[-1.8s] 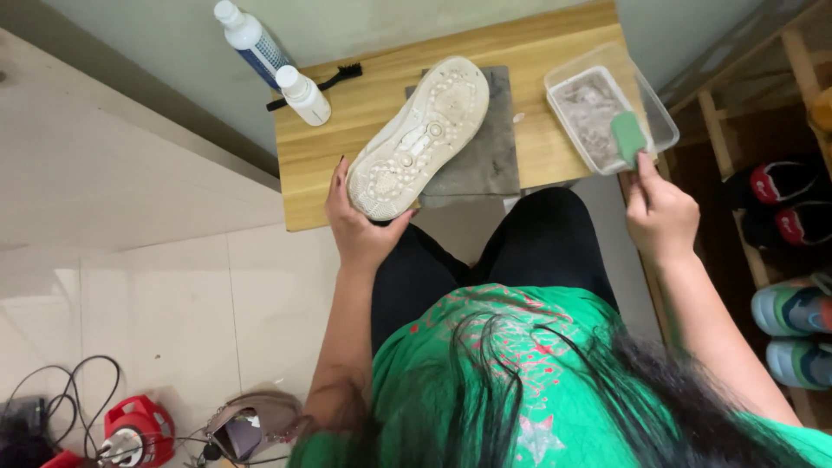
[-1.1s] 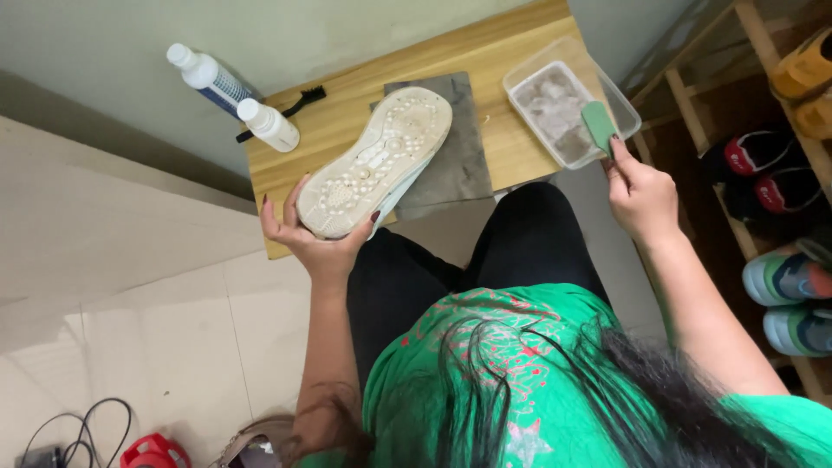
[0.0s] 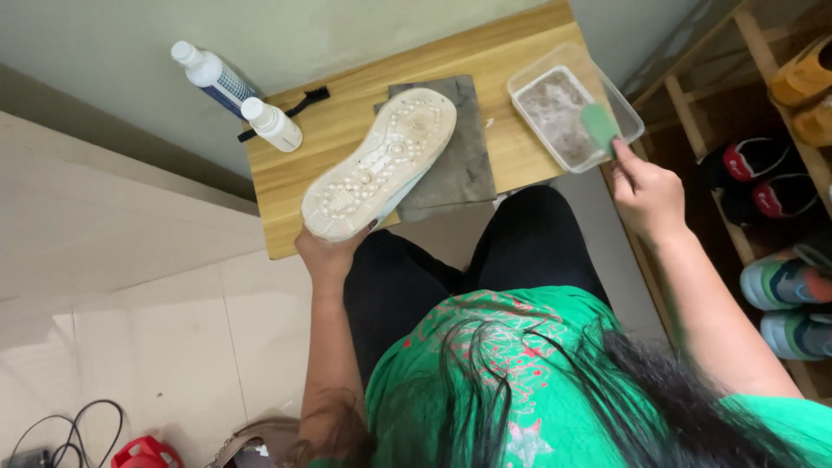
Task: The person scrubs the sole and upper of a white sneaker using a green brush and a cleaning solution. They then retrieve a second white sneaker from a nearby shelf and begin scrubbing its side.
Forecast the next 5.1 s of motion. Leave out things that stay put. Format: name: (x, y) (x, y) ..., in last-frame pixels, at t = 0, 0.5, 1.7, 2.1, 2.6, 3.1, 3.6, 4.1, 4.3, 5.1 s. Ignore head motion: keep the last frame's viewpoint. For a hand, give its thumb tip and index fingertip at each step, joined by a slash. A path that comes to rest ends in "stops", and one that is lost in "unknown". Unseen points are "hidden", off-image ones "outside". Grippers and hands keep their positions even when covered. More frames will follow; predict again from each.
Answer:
green scrub brush: (603, 134) (610, 131) (604, 128) (437, 142) (431, 146) (424, 151) (419, 150) (429, 140) (452, 125) (450, 126)
left hand: (371, 221)/(330, 202) (366, 219)/(327, 196) (360, 216)/(326, 196) (355, 214)/(322, 196) (350, 214)/(318, 196) stops
right hand: (621, 166)/(619, 139) (619, 169)/(618, 142) (614, 172)/(606, 139) (462, 176)/(447, 159) (466, 175)/(449, 153) (462, 178)/(447, 158) (454, 182)/(439, 164) (457, 181)/(442, 150) (465, 168)/(452, 139) (471, 169)/(453, 141)

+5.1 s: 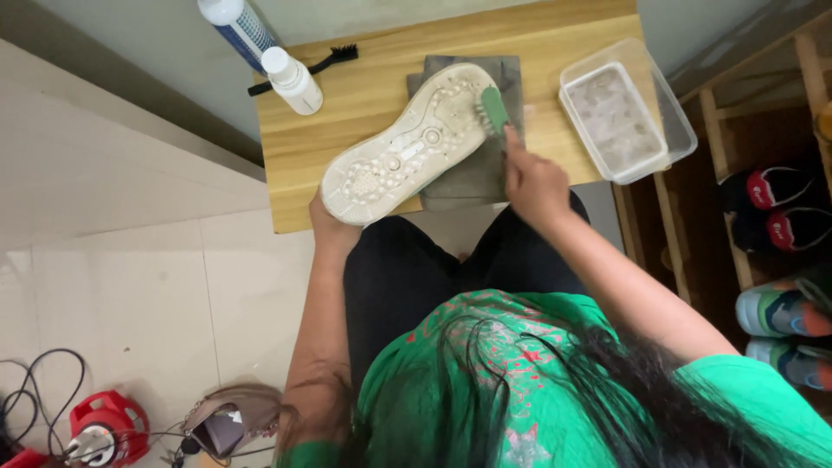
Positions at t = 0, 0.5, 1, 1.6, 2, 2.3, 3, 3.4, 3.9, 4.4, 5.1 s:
white sneaker: (412, 144) (416, 146) (416, 146) (420, 152) (425, 157) stops
green scrub brush: (498, 117) (495, 117) (499, 122) (495, 104) (465, 140) (488, 106) (468, 110) (499, 86) (489, 94) (472, 98) (470, 126)
left hand: (376, 192)/(344, 166) (375, 195)/(347, 170) (374, 196)/(351, 172) (372, 205)/(358, 181) (381, 205)/(367, 189) (380, 202)/(371, 193) (372, 193)/(363, 190) (370, 188)/(364, 189) (367, 186)/(359, 189) stops
right hand: (512, 168)/(500, 134) (507, 162)/(495, 133) (512, 173)/(499, 142) (510, 154)/(499, 135) (497, 172)/(493, 174) (516, 147)/(502, 118) (506, 142)/(499, 136) (516, 137)/(504, 123) (504, 147)/(494, 132) (504, 142)/(486, 118) (502, 159)/(494, 145)

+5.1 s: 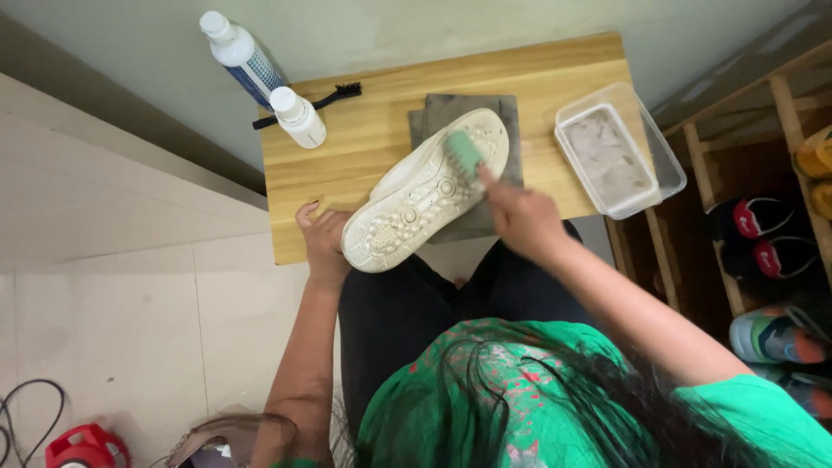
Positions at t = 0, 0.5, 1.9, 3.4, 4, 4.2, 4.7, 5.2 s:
white sneaker: (425, 190) (422, 189) (439, 184) (464, 187) (466, 188) (461, 191) (471, 194) (477, 192)
green scrub brush: (469, 160) (618, 132) (616, 182) (617, 188) (640, 183) (642, 188) (630, 189) (639, 180)
left hand: (364, 216)/(359, 223) (360, 218)/(354, 226) (387, 215)/(381, 222) (431, 252)/(455, 237) (427, 240)/(445, 229) (428, 251)/(441, 241) (441, 246)/(453, 238) (443, 248)/(450, 246)
right hand: (501, 191)/(492, 178) (622, 156)/(617, 144) (615, 218)/(621, 192) (619, 224)/(626, 197) (634, 223)/(643, 193) (640, 224)/(648, 196) (637, 223)/(637, 199) (639, 218)/(647, 191)

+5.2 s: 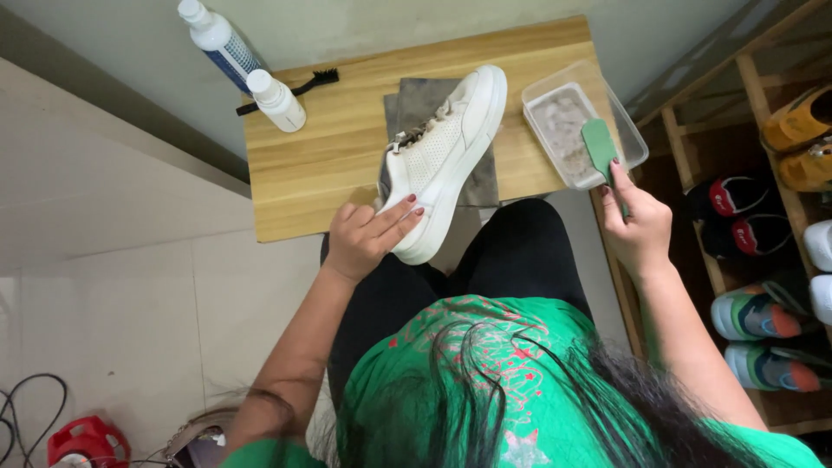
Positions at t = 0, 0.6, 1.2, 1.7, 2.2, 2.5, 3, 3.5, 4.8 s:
white sneaker: (439, 159) (437, 145) (444, 140) (442, 143) (432, 135) (433, 135) (432, 134) (440, 148) (431, 151)
green scrub brush: (605, 153) (593, 161) (603, 160) (612, 163) (603, 156) (596, 158) (589, 155) (503, 116) (451, 139)
left hand: (409, 212)/(417, 211) (441, 200)/(431, 216) (450, 191)/(429, 183) (435, 171)/(429, 174) (413, 193)/(398, 157) (409, 173)/(389, 143) (412, 159)/(386, 120) (410, 162)/(394, 128) (424, 166)/(357, 130)
right hand: (607, 191)/(612, 163) (599, 194)/(604, 169) (613, 195)/(618, 170) (614, 197)/(620, 174) (608, 189)/(613, 167) (604, 192)/(606, 169) (593, 191)/(598, 167) (521, 154)/(516, 124) (483, 162)/(466, 144)

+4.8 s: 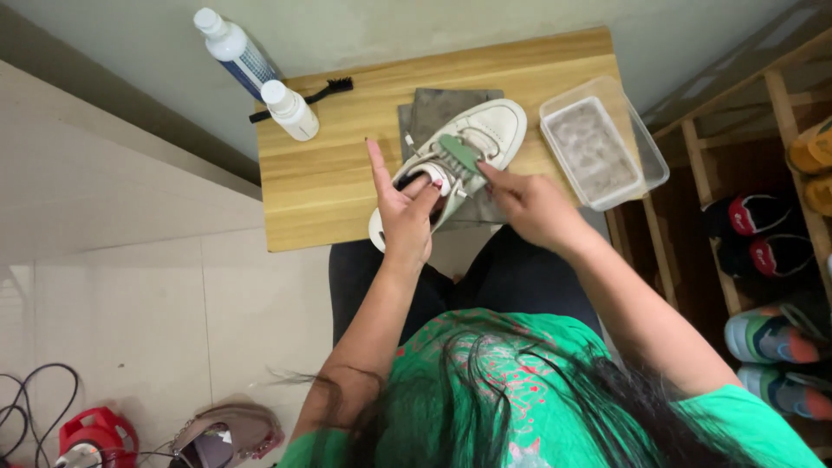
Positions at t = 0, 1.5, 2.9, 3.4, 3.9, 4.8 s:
green scrub brush: (467, 157) (478, 137) (489, 152) (503, 144) (515, 140) (484, 156)
left hand: (438, 184)/(370, 145) (422, 204)/(374, 157) (426, 215)/(377, 157) (419, 215)/(374, 159) (418, 215)/(374, 159) (425, 217)/(376, 159)
right hand: (499, 182)/(481, 163) (502, 182)/(486, 157) (516, 174)/(499, 157) (517, 180)/(508, 162) (524, 184)/(514, 165) (517, 185)/(500, 165)

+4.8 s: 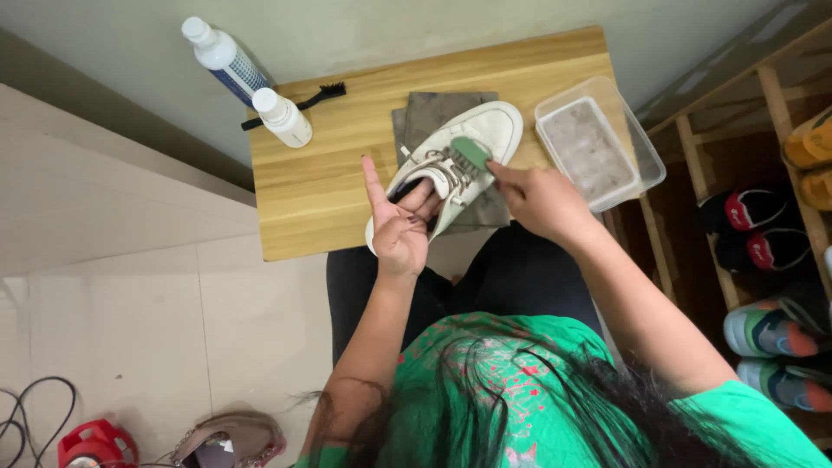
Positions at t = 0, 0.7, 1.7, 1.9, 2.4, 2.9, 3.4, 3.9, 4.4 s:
white sneaker: (443, 172) (439, 169) (444, 169) (443, 167) (440, 175) (441, 170) (441, 172) (444, 178) (409, 194)
green scrub brush: (476, 157) (469, 155) (486, 161) (485, 149) (489, 150) (481, 140) (483, 150) (507, 139) (530, 130)
left hand: (418, 221)/(368, 163) (415, 221)/(362, 162) (412, 222)/(365, 163) (415, 219)/(368, 163) (437, 182)/(382, 152) (429, 186)/(374, 156) (430, 186)/(374, 154) (419, 185)/(358, 147) (378, 204)/(311, 157)
right hand: (510, 186)/(493, 166) (502, 187)/(488, 165) (512, 199)/(500, 176) (506, 202)/(490, 180) (508, 190)/(494, 172) (505, 179)/(495, 160) (509, 176)/(496, 159) (524, 179)/(516, 157) (536, 175)/(529, 155)

